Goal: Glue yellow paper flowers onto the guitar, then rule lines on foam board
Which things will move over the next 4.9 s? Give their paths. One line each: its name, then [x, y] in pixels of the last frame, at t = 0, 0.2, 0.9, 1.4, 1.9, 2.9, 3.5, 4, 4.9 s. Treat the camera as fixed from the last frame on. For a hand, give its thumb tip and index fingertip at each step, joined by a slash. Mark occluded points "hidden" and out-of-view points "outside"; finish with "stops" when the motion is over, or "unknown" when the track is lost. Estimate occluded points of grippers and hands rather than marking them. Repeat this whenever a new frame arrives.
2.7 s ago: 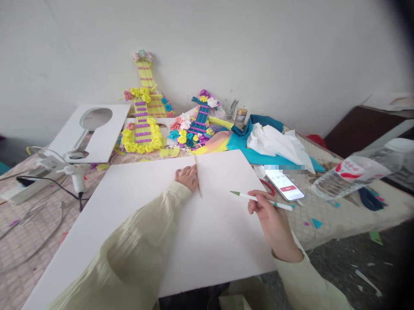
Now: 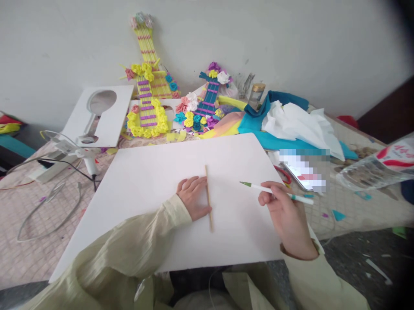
white and green pen: [276, 192] [275, 192] [272, 194] [301, 200] [312, 183] [263, 171] [230, 177] [228, 178] [231, 190]
left hand: [210, 209]/[208, 184] [211, 210]/[209, 185] [216, 217]/[213, 189] [211, 216]/[210, 188] [216, 217]/[211, 187] stops
right hand: [273, 186]/[265, 186] [271, 186]/[263, 186] [269, 188]/[261, 188] [296, 192]/[286, 192] [301, 174]/[286, 175] [256, 166]/[248, 170] [226, 177]/[225, 178] [223, 178]/[223, 178] [227, 192]/[225, 193]

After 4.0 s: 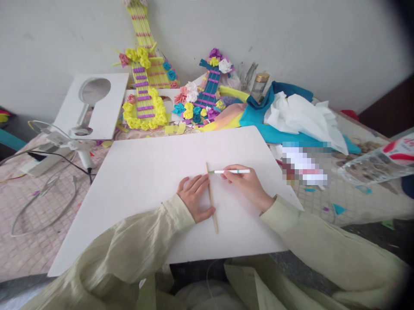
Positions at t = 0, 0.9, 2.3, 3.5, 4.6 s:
thin wooden stick: [212, 197] [212, 198] [213, 200] [217, 221] [218, 221]
white and green pen: [230, 171] [232, 184] [249, 215] [256, 231] [252, 240]
left hand: [214, 210]/[211, 181] [214, 210]/[211, 181] [216, 209]/[211, 181] [219, 232]/[215, 197] [220, 232]/[214, 197]
right hand: [225, 172]/[224, 172] [228, 186]/[225, 187] [242, 215]/[241, 218] [247, 231]/[245, 231] [244, 241]/[241, 243]

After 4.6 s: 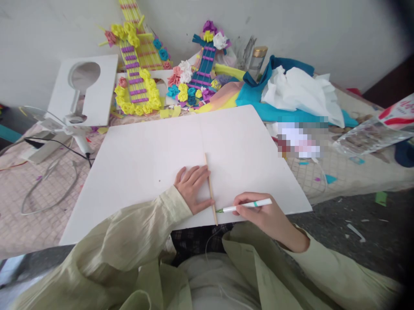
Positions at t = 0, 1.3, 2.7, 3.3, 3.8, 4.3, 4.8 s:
thin wooden stick: [211, 188] [204, 199] [49, 201] outside outside outside hidden
white and green pen: [244, 206] [344, 191] [285, 126] [91, 173] [70, 181] [55, 172] [3, 142]
left hand: [215, 202]/[210, 173] [204, 186]/[204, 183] [51, 175]/[48, 175] [134, 157]/[146, 170] [75, 172]/[69, 183] [91, 152]/[98, 163] [155, 152]/[179, 158]
right hand: [237, 207]/[234, 209] [332, 192]/[324, 181] [281, 144]/[275, 137] [159, 168]/[164, 164] [258, 109]/[268, 121] [276, 143]/[279, 174] [259, 113]/[256, 112]

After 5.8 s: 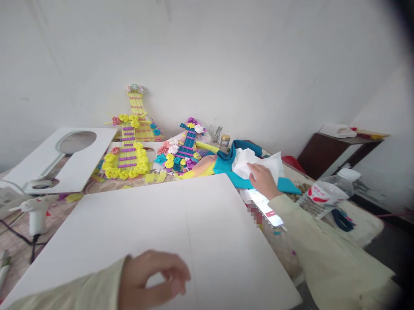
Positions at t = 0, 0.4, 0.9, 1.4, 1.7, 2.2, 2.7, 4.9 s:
large crumpled white paper sheet: [259, 165] [259, 171] [257, 170] [248, 168] [235, 162] [237, 155] [248, 160] [260, 147]
left hand: [191, 269]/[196, 274] [227, 236]/[226, 240] [235, 206]/[234, 205] [225, 171]/[220, 169] [202, 161]/[200, 154] [202, 157]/[191, 143] [252, 170]/[253, 148] [202, 149]/[201, 147]
right hand: [252, 173]/[247, 163] [271, 181]/[274, 166] [264, 163]/[265, 164] [257, 169]/[254, 175] [272, 174]/[274, 162] [262, 148]/[261, 150] [260, 147]/[257, 151] [256, 145]/[264, 132]

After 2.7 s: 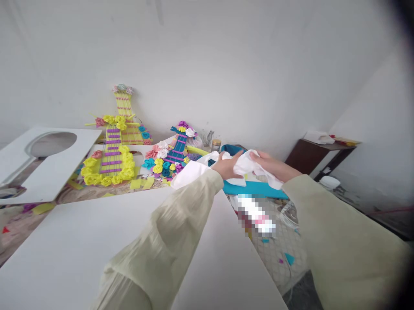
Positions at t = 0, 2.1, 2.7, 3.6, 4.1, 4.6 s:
large crumpled white paper sheet: [238, 166] [249, 152] [264, 168] stops
small white paper piece: hidden [234, 169] [227, 184] outside [234, 275] [226, 297]
left hand: [241, 176]/[242, 154] [191, 155]/[190, 153] [169, 202]/[173, 191] outside outside outside
right hand: [249, 154]/[246, 157] [245, 151]/[253, 138] [224, 171]/[221, 167] outside [244, 292]/[232, 272] outside/[219, 289]

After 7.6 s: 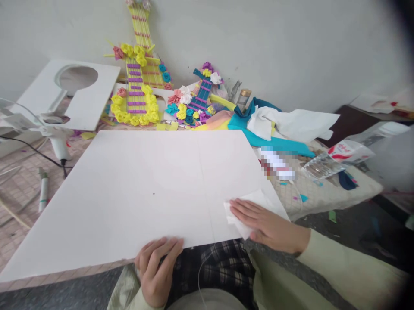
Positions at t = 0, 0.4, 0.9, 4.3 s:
small white paper piece: [249, 213] [237, 200] [220, 167] [213, 141]
right hand: [248, 229]/[234, 202] [234, 225]/[222, 198] [210, 179]/[206, 164] [201, 147]/[201, 140]

